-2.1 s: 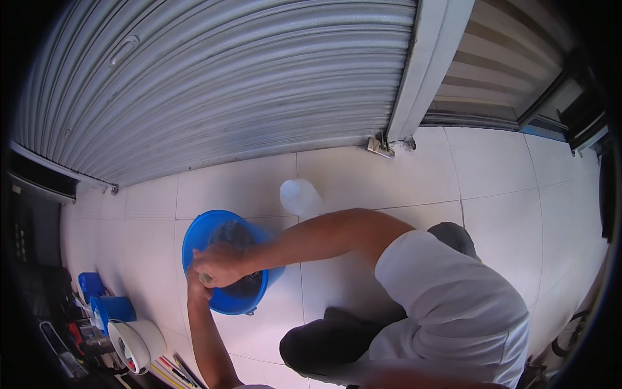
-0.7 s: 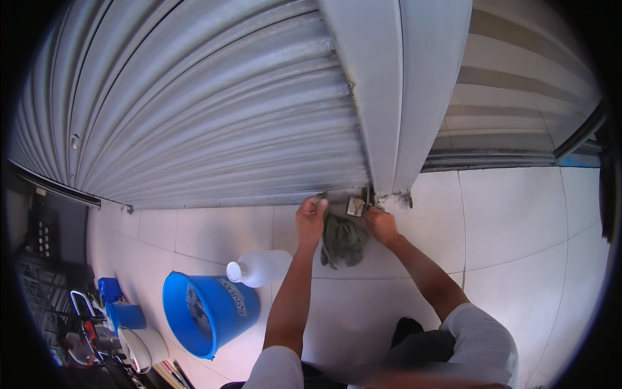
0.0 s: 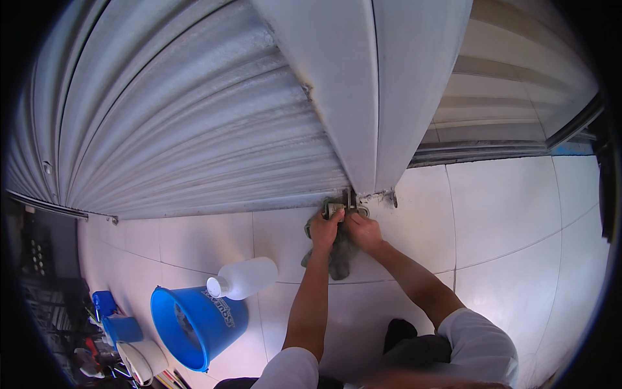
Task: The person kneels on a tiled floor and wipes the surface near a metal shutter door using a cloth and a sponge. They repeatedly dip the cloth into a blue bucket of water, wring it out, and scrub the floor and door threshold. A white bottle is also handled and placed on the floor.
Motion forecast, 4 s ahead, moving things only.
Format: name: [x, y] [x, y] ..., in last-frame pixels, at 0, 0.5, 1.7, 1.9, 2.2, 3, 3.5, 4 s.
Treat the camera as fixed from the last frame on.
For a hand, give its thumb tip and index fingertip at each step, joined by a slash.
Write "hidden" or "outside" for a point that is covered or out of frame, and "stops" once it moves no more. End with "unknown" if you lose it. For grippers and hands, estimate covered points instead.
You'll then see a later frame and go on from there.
dark green cloth: [336, 255] [336, 252] [337, 254] [343, 268] [348, 269] [349, 277] [372, 263] [369, 222]
left hand: [339, 209]/[331, 212] [334, 195]/[336, 197] [324, 205]/[325, 212] [341, 233]/[335, 229] [357, 229]/[352, 215] [365, 236]/[359, 219] [369, 247]/[358, 235] [358, 240]/[344, 226]
right hand: [350, 226]/[348, 222] [351, 223]/[351, 221] [350, 225]/[350, 222] [350, 225]/[350, 222] [351, 226]/[350, 219] [363, 276]/[360, 272] [401, 257]/[401, 255] [363, 233]/[380, 208]

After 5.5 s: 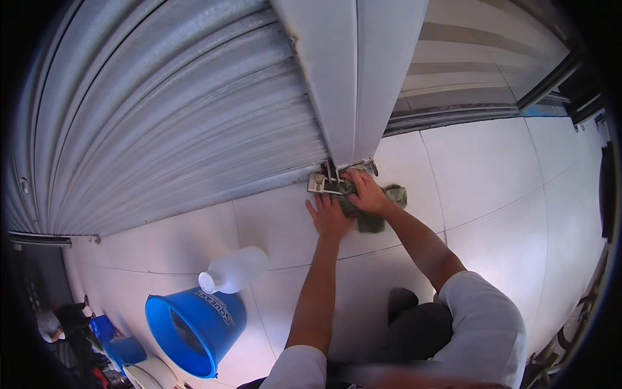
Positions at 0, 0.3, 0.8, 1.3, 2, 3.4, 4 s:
dark green cloth: [371, 204] [366, 227] [325, 232] [296, 208] [250, 213] [170, 233] [213, 217]
large blue water bucket: [193, 330] [193, 330] [193, 330] [206, 326] [193, 318] [153, 301] [152, 290]
left hand: [352, 215]/[336, 197] [348, 230]/[345, 218] [289, 290]/[282, 264] [204, 363]/[196, 363] [170, 347]/[167, 344] [136, 325]/[136, 325] [126, 309]/[126, 307]
right hand: [353, 197]/[349, 175] [347, 233]/[357, 201] [311, 237]/[305, 213] [298, 225]/[293, 205] [256, 215]/[245, 201] [171, 242]/[165, 229] [220, 225]/[214, 206]

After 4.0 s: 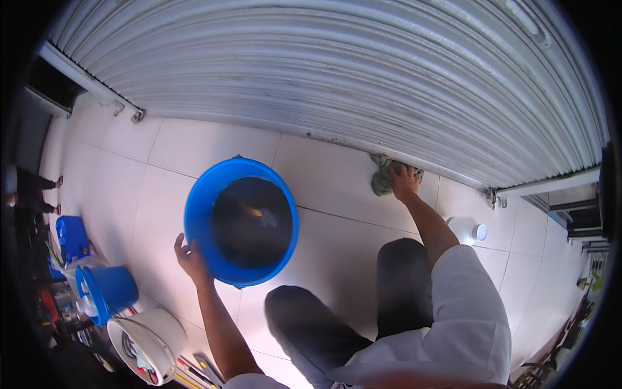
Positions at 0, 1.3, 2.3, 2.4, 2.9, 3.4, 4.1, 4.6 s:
dark green cloth: [393, 176] [260, 147] [319, 195] [280, 185] [369, 180] [405, 186] stops
large blue water bucket: [242, 222] [183, 252] [171, 243] [171, 244] [170, 240] [175, 220] [175, 227] [166, 211]
white plastic bottle: [466, 230] [466, 230] [466, 230] [466, 230] [466, 230] [456, 230] [402, 217] [259, 151]
left hand: [193, 240]/[188, 235] [153, 281]/[158, 284] [147, 270]/[147, 276] [148, 268]/[147, 274] [144, 267]/[150, 270] [148, 239]/[156, 241] [147, 255]/[153, 259] [142, 250]/[143, 249]
right hand: [392, 186]/[392, 167] [260, 156]/[261, 141] [305, 226]/[310, 209] [272, 214]/[272, 197] [364, 204]/[370, 187] [464, 233]/[483, 216] [409, 222]/[416, 200] [268, 149]/[263, 129]

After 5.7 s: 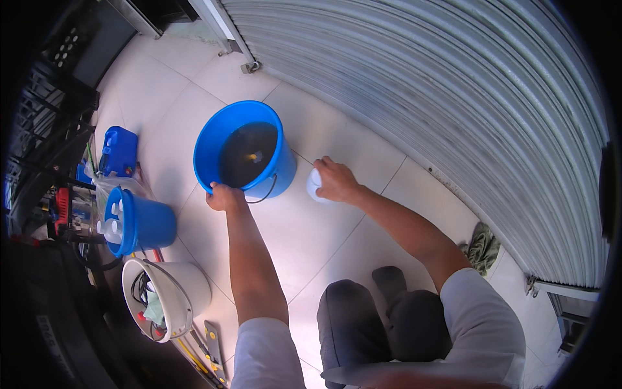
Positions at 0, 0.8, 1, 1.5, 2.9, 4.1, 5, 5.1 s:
dark green cloth: [482, 249] [477, 249] [449, 216] [338, 125] [319, 113] [348, 130] [328, 119] [327, 117]
large blue water bucket: [243, 152] [238, 149] [237, 151] [239, 161] [228, 128] [220, 115] stops
left hand: [212, 183]/[211, 183] [205, 180]/[209, 183] [204, 182]/[206, 183] [203, 192]/[202, 195] [249, 180]/[257, 167] [206, 283]/[207, 281] [172, 198]/[171, 192] [212, 128]/[218, 117]
right hand: [322, 190]/[318, 168] [472, 236]/[482, 242] [438, 207]/[448, 202] [327, 134]/[331, 120] [324, 134]/[331, 119] [347, 150]/[352, 136] [331, 132]/[330, 122] [335, 134]/[332, 122]

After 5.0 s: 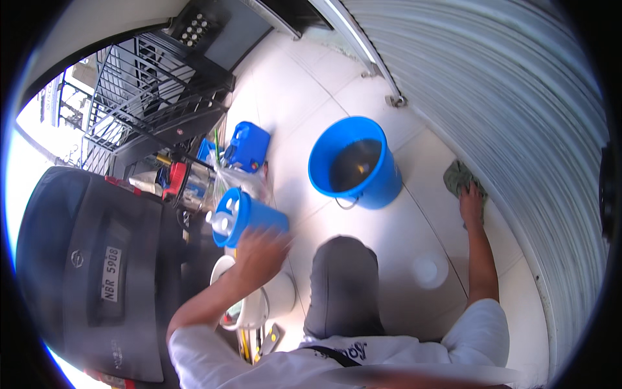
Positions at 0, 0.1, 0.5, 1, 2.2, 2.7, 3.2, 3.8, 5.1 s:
dark green cloth: [464, 185] [464, 184] [466, 183] [466, 184] [514, 261] [488, 220] [443, 160] [419, 140] [409, 133]
large blue water bucket: [355, 162] [355, 162] [356, 162] [334, 146] stops
white plastic bottle: [430, 269] [430, 269] [430, 269] [430, 269] [434, 267] [405, 221] [374, 168] stops
left hand: [286, 245]/[287, 238] [343, 186]/[351, 176] [377, 179]/[386, 168] [372, 160]/[374, 149] [424, 294]/[445, 295] [397, 232]/[411, 216] [375, 176]/[376, 157] [373, 177]/[373, 158] [371, 185]/[371, 166]
right hand: [463, 196]/[465, 185] [466, 199]/[467, 186] [466, 203]/[466, 187] [466, 205]/[466, 189] [518, 287]/[528, 276] [484, 214]/[500, 215] [436, 158]/[452, 154] [413, 142]/[423, 131] [397, 137]/[404, 125]

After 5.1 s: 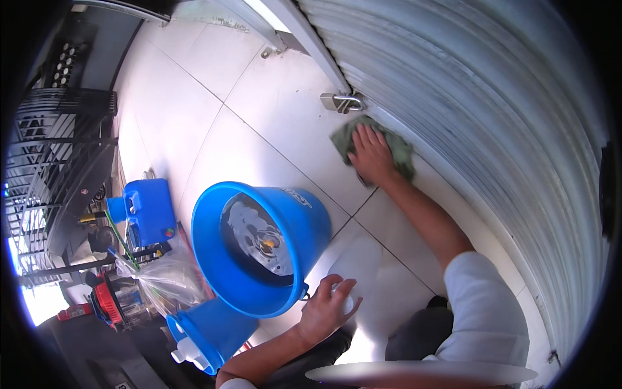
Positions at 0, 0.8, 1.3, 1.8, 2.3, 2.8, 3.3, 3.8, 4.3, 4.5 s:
dark green cloth: [371, 149] [383, 157] [375, 150] [404, 171] [508, 300] [511, 315] [505, 346] [507, 349] [500, 347] [514, 341]
white plastic bottle: [352, 275] [350, 274] [351, 274] [358, 271] [361, 260] [329, 179] [261, 143] [265, 143] [250, 138] [250, 140]
left hand: [357, 301]/[351, 280] [360, 302]/[356, 281] [361, 300]/[357, 279] [350, 299]/[349, 277] [335, 274]/[340, 241] [292, 174]/[290, 130] [232, 131]/[223, 104] [232, 130]/[222, 113] [216, 130]/[217, 122] [216, 132]/[218, 125]
right hand: [354, 160]/[361, 135] [378, 167]/[379, 150] [366, 158]/[369, 140] [392, 181]/[394, 159] [509, 289]/[520, 282] [514, 303]/[519, 304] [515, 350]/[516, 353] [513, 355]/[514, 359] [505, 344]/[503, 348] [517, 332]/[515, 336]

